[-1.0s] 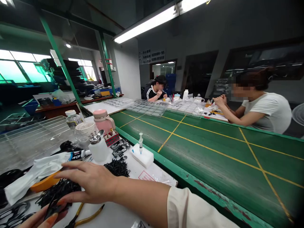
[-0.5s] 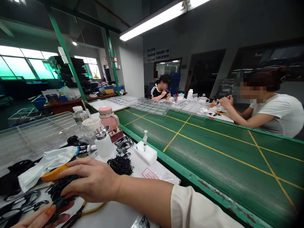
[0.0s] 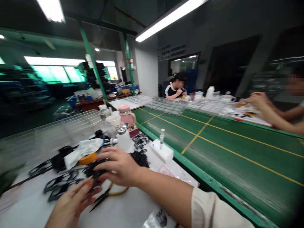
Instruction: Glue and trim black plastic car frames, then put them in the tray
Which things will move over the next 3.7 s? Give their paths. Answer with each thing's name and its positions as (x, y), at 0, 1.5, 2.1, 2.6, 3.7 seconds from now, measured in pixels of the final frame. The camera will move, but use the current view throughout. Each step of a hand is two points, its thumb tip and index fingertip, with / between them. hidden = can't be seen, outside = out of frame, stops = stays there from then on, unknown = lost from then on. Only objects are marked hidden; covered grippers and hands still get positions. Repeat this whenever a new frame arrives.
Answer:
left hand: (96, 182)/(94, 178) (98, 180)/(94, 170) (96, 186)/(86, 171) (97, 185)/(87, 169) (94, 183)/(89, 168)
right hand: (97, 177)/(97, 170) (102, 171)/(100, 157) (100, 176)/(101, 158) (103, 177)/(101, 154) (106, 168)/(98, 176)

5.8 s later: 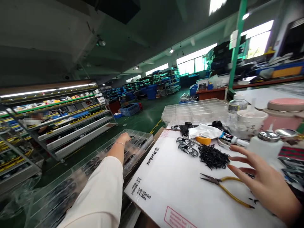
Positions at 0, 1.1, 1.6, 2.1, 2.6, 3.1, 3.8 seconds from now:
black plastic car frame: (188, 150) hidden (229, 166) (260, 196) (248, 188) (245, 187) (239, 186)
right hand: (228, 163)/(228, 147) (243, 167)/(247, 144) unknown

